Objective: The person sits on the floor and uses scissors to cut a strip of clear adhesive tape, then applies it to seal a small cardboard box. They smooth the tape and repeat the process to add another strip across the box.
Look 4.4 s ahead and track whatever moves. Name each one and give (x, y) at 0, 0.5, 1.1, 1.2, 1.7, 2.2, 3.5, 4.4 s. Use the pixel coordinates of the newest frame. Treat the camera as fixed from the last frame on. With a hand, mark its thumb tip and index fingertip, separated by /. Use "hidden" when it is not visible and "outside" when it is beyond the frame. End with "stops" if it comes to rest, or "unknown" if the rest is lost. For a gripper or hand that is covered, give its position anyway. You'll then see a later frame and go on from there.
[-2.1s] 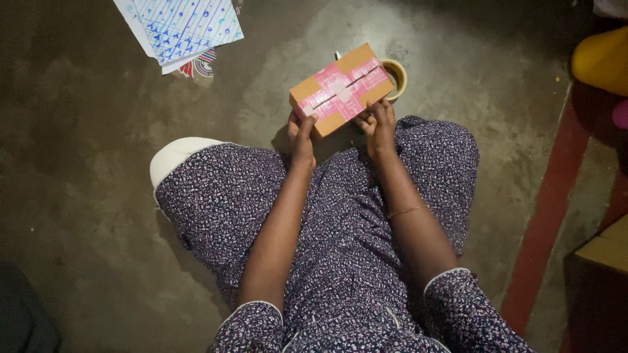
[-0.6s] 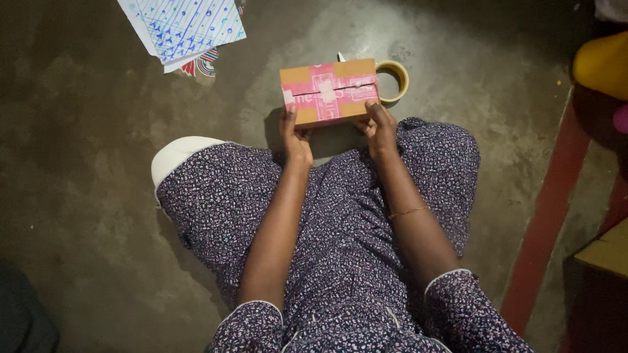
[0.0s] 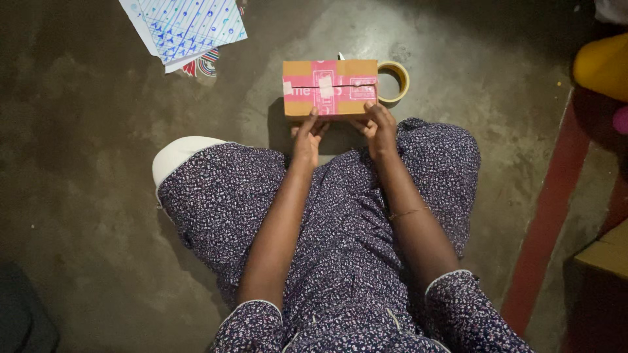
small cardboard box with pink tape: (330, 89) (317, 90) (318, 95) (320, 98) (323, 93) (328, 83) (319, 89) (325, 89)
left hand: (314, 113)/(314, 110) (307, 113)/(304, 111) (300, 113)/(295, 110) (299, 113)/(296, 109) (311, 112)/(305, 104) (333, 117)/(320, 107) (314, 120)/(308, 115) (323, 123)/(308, 110)
right hand: (371, 105)/(366, 99) (359, 111)/(356, 104) (368, 103)/(360, 97) (368, 102)/(360, 95) (367, 106)/(364, 102) (364, 106)/(366, 96) (341, 120)/(343, 109) (347, 122)/(347, 110)

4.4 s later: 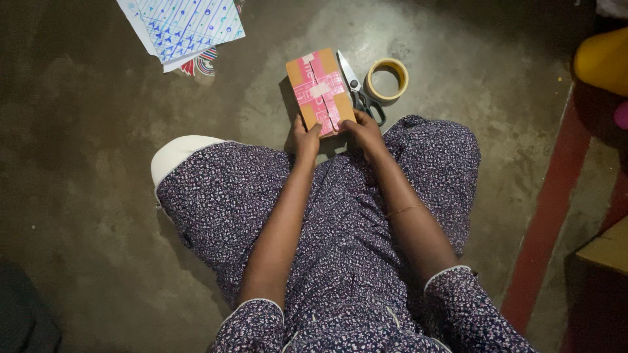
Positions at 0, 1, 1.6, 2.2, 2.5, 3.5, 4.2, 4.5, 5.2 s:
small cardboard box with pink tape: (320, 91) (322, 94) (319, 94) (309, 98) (309, 97) (310, 97) (315, 93) stops
roll of cream adhesive tape: (387, 79) (387, 79) (387, 79) (387, 79) (387, 79) (387, 79) (374, 86) (376, 81) (331, 95)
left hand: (320, 124)/(304, 112) (315, 132)/(318, 124) (309, 123)/(308, 119) (183, 188)/(160, 158) (161, 204)/(156, 193) (239, 122)/(237, 112) (321, 129)/(319, 124) (323, 127)/(322, 125) (325, 117)/(326, 114)
right hand: (342, 123)/(342, 111) (339, 128)/(341, 118) (334, 128)/(338, 117) (322, 128)/(339, 106) (324, 129)/(339, 107) (331, 128)/(343, 112) (365, 100)/(366, 96) (374, 95)/(372, 92) (351, 114)/(352, 105)

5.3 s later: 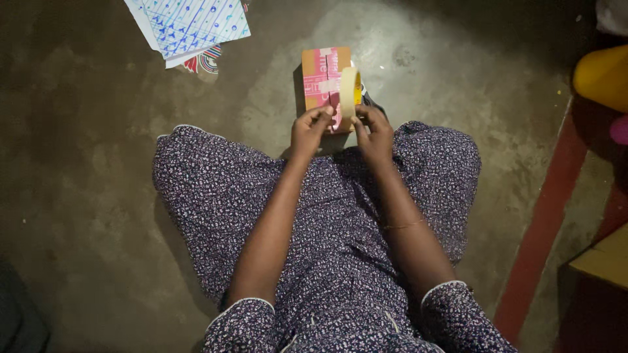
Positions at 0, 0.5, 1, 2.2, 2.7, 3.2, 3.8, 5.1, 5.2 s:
roll of cream adhesive tape: (349, 94) (331, 105) (330, 107) (335, 114) (336, 109) (338, 106) (352, 113) (345, 115) (348, 116)
left hand: (329, 110)/(333, 110) (314, 108)/(323, 107) (324, 115)/(329, 112) (322, 111)/(328, 113) (330, 119)/(334, 112) (330, 117)/(335, 111) (327, 115)/(320, 109) (313, 112)/(313, 110) (316, 113)/(316, 111)
right hand: (354, 119)/(356, 109) (343, 136)/(337, 124) (341, 133)/(340, 121) (335, 145)/(337, 134) (337, 138)/(344, 128) (334, 140)/(346, 116) (358, 129)/(367, 116) (362, 120)/(366, 102) (363, 118)/(369, 102)

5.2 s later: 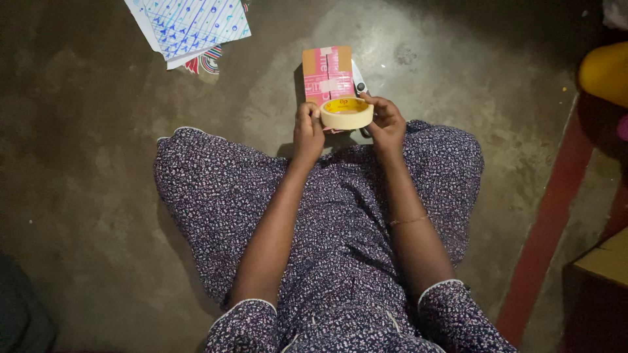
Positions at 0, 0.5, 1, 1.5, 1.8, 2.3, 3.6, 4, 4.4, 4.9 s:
roll of cream adhesive tape: (346, 113) (361, 112) (363, 110) (359, 112) (353, 116) (342, 114) (347, 111) (353, 109) (356, 108) (362, 107)
left hand: (317, 110)/(316, 109) (332, 115)/(333, 115) (333, 118)/(332, 111) (328, 116)/(330, 113) (324, 112)/(325, 111) (313, 108)/(314, 109) (316, 112)/(315, 113) (319, 111)/(319, 111) (324, 112)/(324, 111) (332, 113)/(334, 112)
right hand: (363, 115)/(369, 99) (374, 110)/(385, 91) (377, 107)/(386, 90) (370, 107)/(390, 86) (360, 113)/(376, 90) (360, 118)/(362, 99) (366, 113)/(368, 98) (366, 110)/(369, 97) (366, 114)/(367, 99) (365, 115)/(364, 111)

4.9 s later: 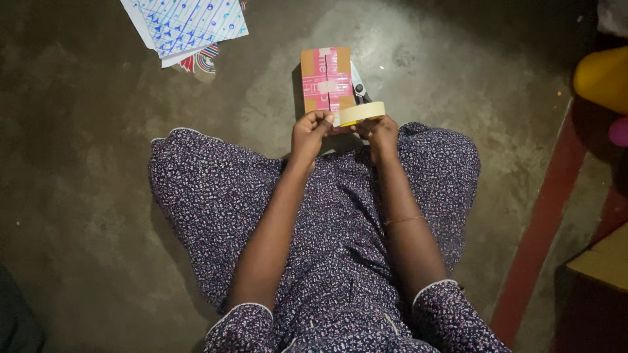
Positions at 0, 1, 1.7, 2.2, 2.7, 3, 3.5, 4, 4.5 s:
right hand: (363, 120)/(362, 116) (367, 118)/(362, 110) (371, 113)/(374, 102) (372, 111)/(380, 100) (373, 111)/(380, 98) (373, 113)/(376, 101) (367, 114)/(373, 98) (360, 118)/(372, 99) (370, 117)/(380, 97)

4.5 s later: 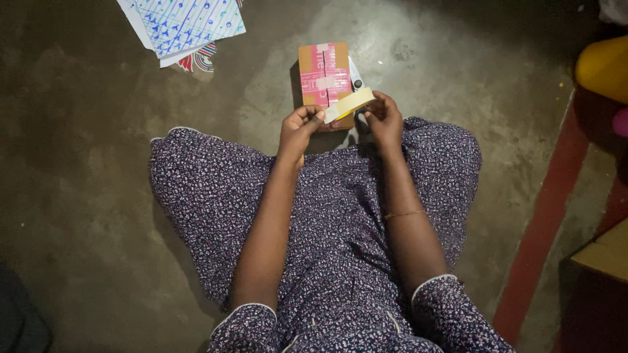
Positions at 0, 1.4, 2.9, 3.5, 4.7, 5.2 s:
roll of cream adhesive tape: (355, 102) (344, 98) (342, 96) (345, 101) stops
black-handled scissors: (358, 85) (361, 91) (375, 75) (378, 79) (369, 112) (346, 152)
left hand: (322, 114)/(324, 112) (321, 116)/(323, 114) (314, 112)/(315, 110) (315, 111)/(317, 109) (311, 112)/(314, 109) (308, 111)/(311, 111)
right hand: (365, 113)/(374, 92) (366, 114)/(379, 96) (368, 98)/(377, 85) (370, 110)/(379, 92) (356, 157)/(369, 124) (349, 184)/(347, 168)

